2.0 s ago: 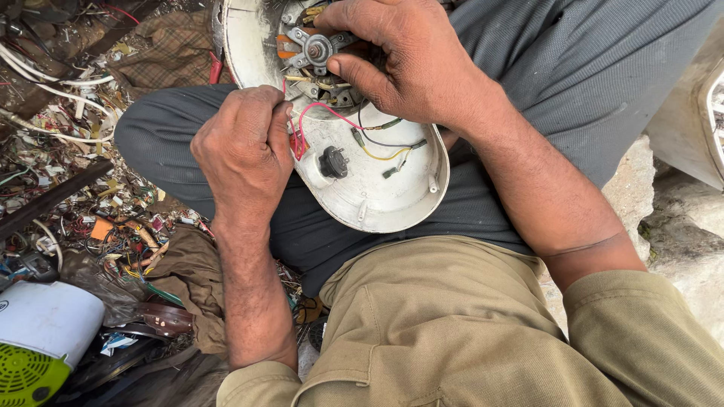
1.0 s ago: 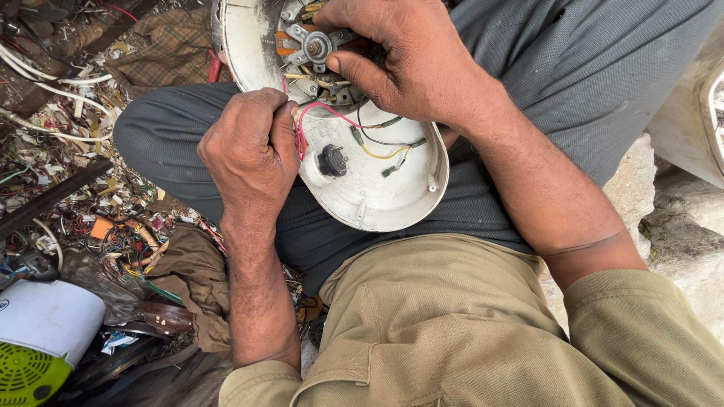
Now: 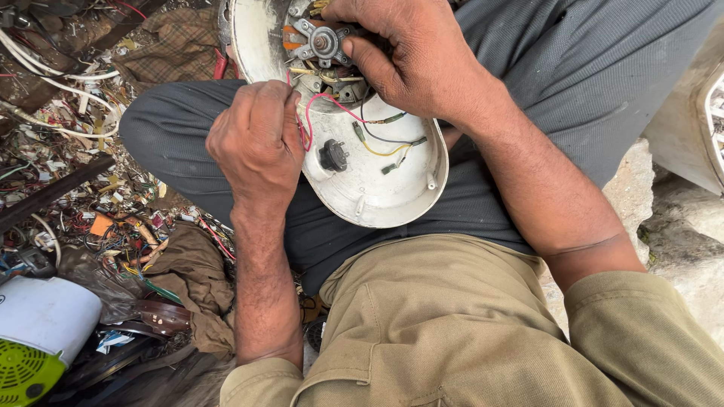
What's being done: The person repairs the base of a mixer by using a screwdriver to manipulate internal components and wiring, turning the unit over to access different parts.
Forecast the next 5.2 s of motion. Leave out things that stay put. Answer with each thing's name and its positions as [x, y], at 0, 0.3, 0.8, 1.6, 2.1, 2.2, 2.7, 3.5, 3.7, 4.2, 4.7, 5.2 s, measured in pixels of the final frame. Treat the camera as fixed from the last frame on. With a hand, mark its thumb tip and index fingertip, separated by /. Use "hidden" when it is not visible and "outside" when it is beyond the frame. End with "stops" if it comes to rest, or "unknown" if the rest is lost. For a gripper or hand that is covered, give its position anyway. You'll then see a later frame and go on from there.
left hand: [297, 91]/[285, 90] [297, 102]/[284, 103] [284, 108]/[274, 112] [302, 100]/[285, 96] [303, 103]/[291, 101] [304, 103]/[289, 100] [299, 100]/[289, 96] [299, 99]/[288, 99] [303, 101]/[289, 100] [294, 96]/[287, 94] [305, 102]/[290, 100] [305, 104]/[287, 84]
right hand: [356, 44]/[338, 20] [352, 46]/[335, 21] [357, 32]/outside [360, 13]/[364, 12] [365, 13]/[371, 10] stops

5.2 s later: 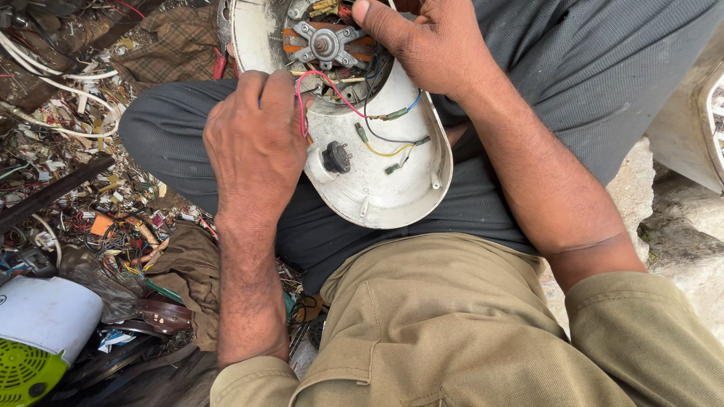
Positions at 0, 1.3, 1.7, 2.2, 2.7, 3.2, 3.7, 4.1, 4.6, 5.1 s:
white mixer base with exposed motor: [347, 99] [348, 103] [349, 100] [335, 107] [340, 116] [340, 120] [341, 119] [341, 116] stops
blue-handled screwdriver: hidden [294, 107] [195, 152] [86, 130] [137, 137] [149, 160] [154, 156] [163, 146] [188, 124] [149, 130]
left hand: [301, 103]/[283, 83] [291, 125]/[290, 112] [189, 157]/[129, 150] [84, 145]/[82, 135] [85, 155]/[102, 137] [55, 168]/[124, 148] [67, 163]/[127, 142] [90, 152]/[135, 132] [133, 110]/[152, 97] [54, 124]/[95, 112]
right hand: [364, 12]/[365, 10] [358, 15]/outside [361, 7]/[360, 1] outside [372, 1]/[376, 12] [372, 5]/[389, 28] [376, 2]/[388, 32] outside/[376, 15] outside outside

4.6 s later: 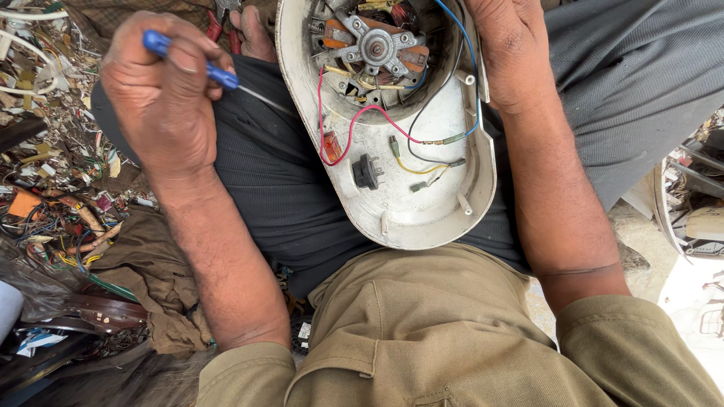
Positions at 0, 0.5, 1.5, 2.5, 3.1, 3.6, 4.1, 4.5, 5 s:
white mixer base with exposed motor: [385, 107] [382, 103] [379, 102] [378, 101] [378, 98] [390, 95] stops
blue-handled screwdriver: [228, 83] [182, 79] [320, 109] [325, 103] [332, 93] [348, 87] stops
left hand: [175, 53]/[189, 43] [72, 47]/[118, 45] [344, 118]/[321, 101] [348, 110]/[324, 96] [351, 99]/[326, 93] [354, 107]/[345, 94] [355, 101]/[335, 93] [357, 104]/[340, 93] [350, 102]/[334, 92]
right hand: outside outside outside outside/[438, 2] outside/[436, 5] outside outside stops

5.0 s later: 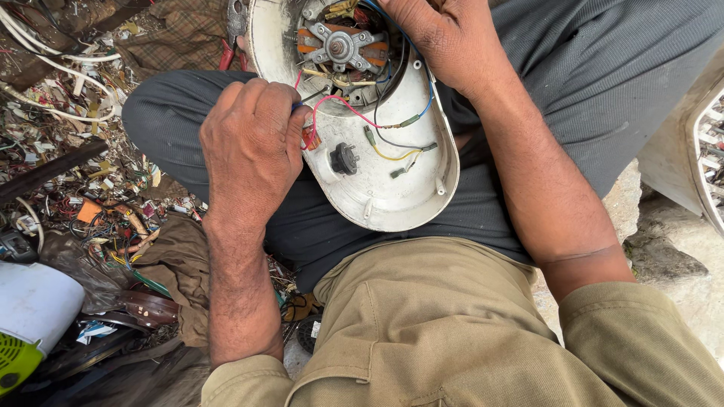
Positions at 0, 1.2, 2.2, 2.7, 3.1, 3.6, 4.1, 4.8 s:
blue-handled screwdriver: [300, 104] hidden hidden hidden hidden hidden [280, 97] [228, 55]
left hand: [308, 114]/[287, 106] [315, 124]/[322, 125] [362, 27]/[342, 28] [364, 22]/[343, 22] [370, 15]/[356, 3] [346, 36]/[349, 37] [281, 106]/[265, 99] [211, 59]/[204, 46]
right hand: outside/[381, 2] outside/[388, 8] outside/[381, 11] outside/[388, 15] outside/[382, 9] outside/[389, 1] outside outside

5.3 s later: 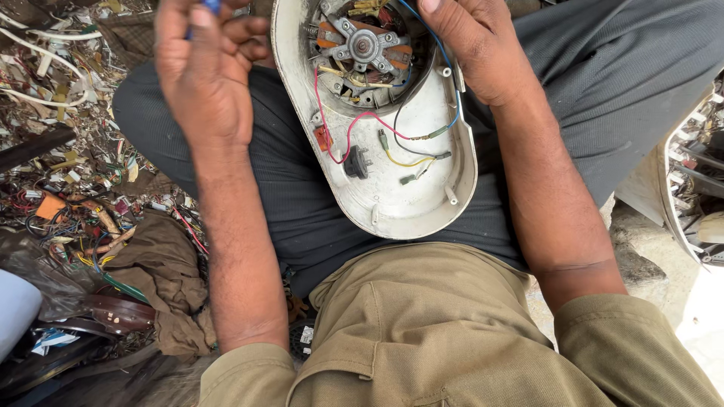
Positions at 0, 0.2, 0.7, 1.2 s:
blue-handled screwdriver: [207, 9] [254, 9] [264, 31] hidden
left hand: [199, 8]/outside [255, 7]/outside [278, 18]/outside [288, 22]/[304, 4]
right hand: [429, 3]/outside [430, 6]/[409, 4] outside outside/[422, 5]

